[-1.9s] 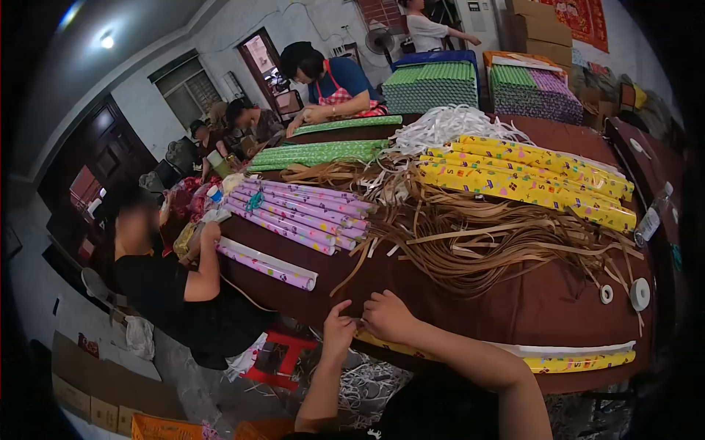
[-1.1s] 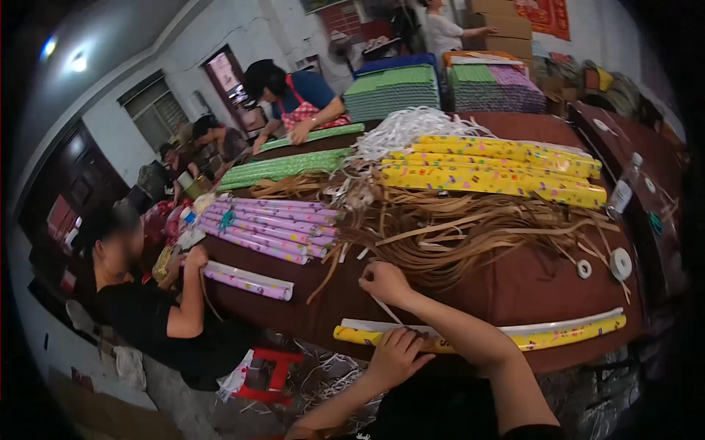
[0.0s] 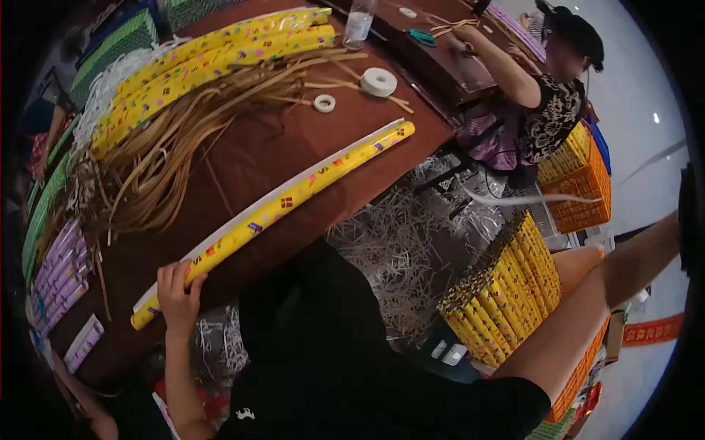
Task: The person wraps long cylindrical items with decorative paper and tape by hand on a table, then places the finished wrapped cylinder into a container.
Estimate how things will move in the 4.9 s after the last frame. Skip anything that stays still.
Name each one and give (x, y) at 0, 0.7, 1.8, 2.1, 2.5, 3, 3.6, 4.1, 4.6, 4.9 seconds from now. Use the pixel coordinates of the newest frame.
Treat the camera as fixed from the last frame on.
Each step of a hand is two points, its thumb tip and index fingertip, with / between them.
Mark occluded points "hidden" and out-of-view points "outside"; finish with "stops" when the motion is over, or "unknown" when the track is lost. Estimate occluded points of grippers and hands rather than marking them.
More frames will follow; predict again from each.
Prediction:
yellow patterned wrapping paper roll: (275, 209) (292, 210) (254, 236) (250, 235) (268, 226) (291, 218) (280, 217) (262, 222) (220, 246) (212, 252)
long brown paper strip: hidden hidden hidden hidden hidden hidden hidden (252, 77) (232, 23) (257, 9)

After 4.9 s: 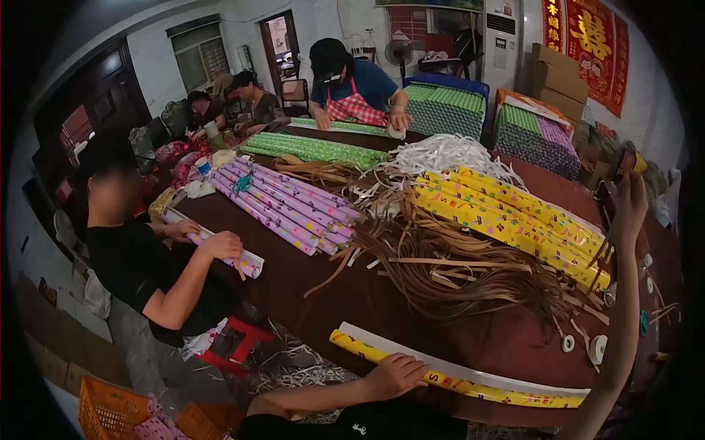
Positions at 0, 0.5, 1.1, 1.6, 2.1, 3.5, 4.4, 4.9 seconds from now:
yellow patterned wrapping paper roll: (446, 379) (449, 375) (452, 377) (458, 382) (488, 392) (402, 348) stops
long brown paper strip: (600, 253) (409, 353) (433, 377) (437, 404) outside (410, 366) (380, 352) (382, 343)
left hand: (423, 383)/(429, 364) (422, 375)/(439, 355) (420, 380)/(436, 363) (414, 381)/(431, 369) (417, 381)/(428, 365) (357, 360)/(356, 350) (338, 332)/(337, 328) (337, 327)/(334, 322)
right hand: (623, 180)/(618, 178) (453, 394)/(451, 380) outside (425, 280)/(430, 280) unknown

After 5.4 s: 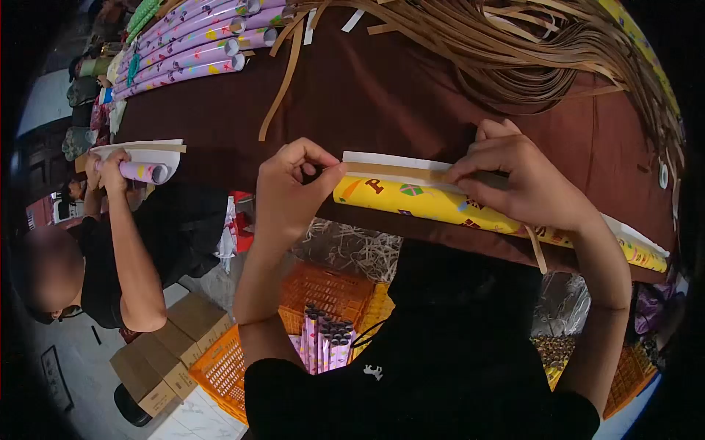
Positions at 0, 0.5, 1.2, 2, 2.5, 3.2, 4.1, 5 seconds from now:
yellow patterned wrapping paper roll: (496, 218) (496, 218) (496, 218) (504, 220) (506, 222) (519, 224) (562, 237) (571, 236)
long brown paper strip: (441, 176) (439, 172) (441, 173) (442, 173) (442, 172) (508, 203) (579, 213) (576, 209)
left hand: (337, 167)/(330, 167) (340, 161)/(332, 164) (342, 163)/(331, 164) (404, 216)/(415, 185) (430, 205)/(424, 170) (430, 212)/(431, 177) (408, 204)/(415, 170) (566, 248)/(563, 211)
right hand: (467, 191)/(451, 180) (465, 185)/(450, 175) (466, 185)/(455, 175) (466, 181)/(452, 176) (463, 185)/(455, 178) (554, 233)/(549, 208) (616, 230)/(622, 231) (613, 226)/(627, 226)

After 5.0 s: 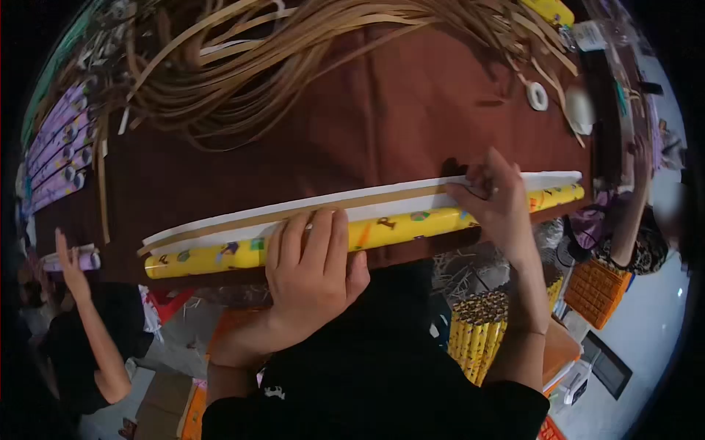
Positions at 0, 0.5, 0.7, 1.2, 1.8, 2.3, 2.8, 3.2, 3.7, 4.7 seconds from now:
yellow patterned wrapping paper roll: (374, 231) (467, 213) (483, 209) (508, 206) (506, 209) (429, 222) (344, 226) (355, 235) (378, 241) (424, 247)
long brown paper strip: (369, 199) (474, 190) (496, 193) (508, 185) (505, 187) (443, 193) (320, 220) (343, 237) hidden hidden
left hand: (357, 252)/(339, 213) (406, 229)/(409, 196) (402, 230)/(400, 196) (412, 229)/(391, 203) (412, 226)/(391, 201) (415, 235)/(410, 199) (419, 247)/(416, 216) (400, 263)/(407, 246) (399, 279)/(410, 266) (386, 262)/(415, 225)
right hand: (453, 190)/(475, 182) (526, 195)/(534, 192) (590, 200)/(589, 199) (575, 178)/(575, 180) (572, 176)/(575, 180) (561, 177)/(572, 154) (468, 206)/(465, 195) (471, 232)/(465, 221) (476, 245)/(470, 232) (467, 268)/(465, 252)

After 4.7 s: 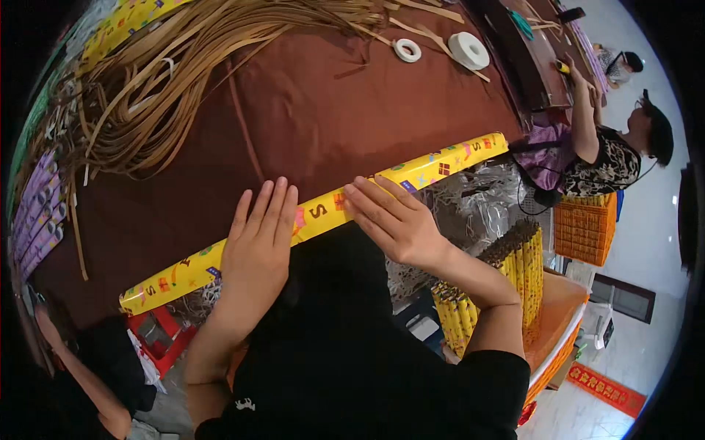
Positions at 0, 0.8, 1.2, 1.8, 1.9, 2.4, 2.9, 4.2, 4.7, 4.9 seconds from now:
yellow patterned wrapping paper roll: (319, 212) (316, 213) (316, 212) (319, 212) (321, 210) (338, 204) (360, 198) (379, 190) stops
left hand: (280, 231)/(290, 189) (285, 232)/(292, 188) (279, 232)/(291, 186) (279, 232)/(292, 184) (277, 231)/(291, 184) (268, 229)/(287, 185) (272, 232)/(286, 187) (274, 228)/(276, 196) stops
right hand: (369, 221)/(356, 204) (296, 234)/(292, 232) (299, 235)/(298, 231) (304, 238)/(301, 240) (307, 238)/(302, 241) (385, 204)/(377, 213) (400, 224)/(376, 205) (477, 163)/(452, 176) (474, 157)/(458, 170) (462, 158)/(454, 166)

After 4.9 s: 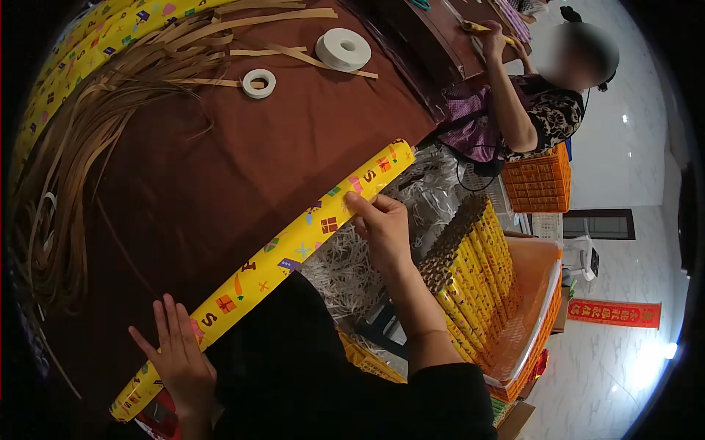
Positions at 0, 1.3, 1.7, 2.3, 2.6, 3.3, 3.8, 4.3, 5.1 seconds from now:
yellow patterned wrapping paper roll: (260, 273) (270, 264) (271, 264) (269, 264) (267, 265) (290, 247) (269, 267) (171, 356) (176, 343)
left hand: (180, 337)/(171, 305) (180, 341)/(171, 303) (180, 337)/(171, 302) (181, 337)/(172, 299) (180, 338)/(173, 298) (181, 342)/(174, 297) (181, 349)/(172, 303) (195, 339)/(175, 311) (132, 413)/(134, 404)
right hand: (351, 195)/(346, 205) (384, 187)/(370, 191) (423, 166)/(424, 159) (416, 154)/(415, 158) (419, 142)/(412, 147) (428, 150)/(407, 169) (399, 165)/(394, 172) (339, 256)/(362, 221) (231, 329)/(207, 298)

